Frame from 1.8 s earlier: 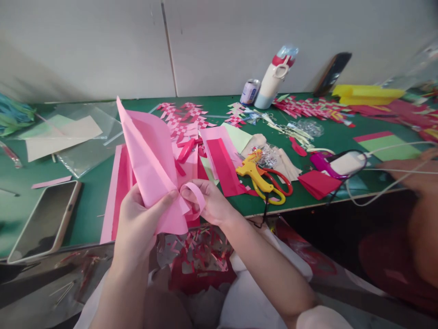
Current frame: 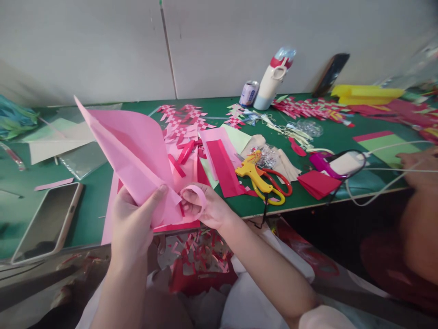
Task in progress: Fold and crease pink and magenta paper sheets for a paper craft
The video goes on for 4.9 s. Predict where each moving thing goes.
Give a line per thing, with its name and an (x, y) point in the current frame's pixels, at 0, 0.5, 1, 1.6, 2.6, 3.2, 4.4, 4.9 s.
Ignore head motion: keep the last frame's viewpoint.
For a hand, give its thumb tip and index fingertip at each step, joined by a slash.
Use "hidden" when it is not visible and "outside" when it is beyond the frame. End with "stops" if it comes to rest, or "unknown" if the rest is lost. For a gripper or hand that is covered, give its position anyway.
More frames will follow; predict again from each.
large pink paper sheet: (137, 160) (137, 160) (131, 156) (125, 155) (81, 144) hidden (179, 227) (169, 233)
narrow pink paper strip: (201, 196) (201, 199) (201, 196) (204, 144) hidden hidden hidden hidden
left hand: (166, 186)/(156, 182) (164, 186)/(153, 181) (147, 186)/(133, 182) (136, 184)/(121, 180) (155, 192)/(121, 179) (36, 200)/(33, 185) (139, 209)/(143, 196) (154, 210)/(155, 200)
right hand: (183, 193)/(183, 195) (181, 196)/(182, 197) (193, 187)/(195, 187) (219, 139)/(213, 143) (119, 200)/(137, 190) unknown

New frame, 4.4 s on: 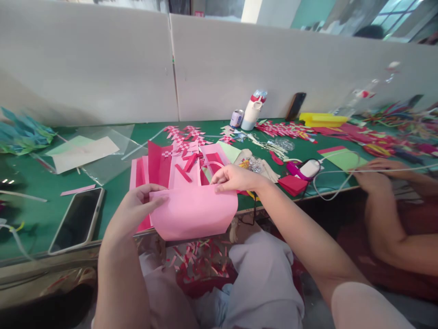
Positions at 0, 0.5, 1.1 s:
large pink paper sheet: (194, 212) (188, 216) (192, 225)
left hand: (168, 197)/(167, 192) (179, 198)/(175, 194) (185, 200)/(181, 204)
right hand: (214, 193)/(212, 190) (202, 191)/(201, 192) (190, 198)/(190, 199)

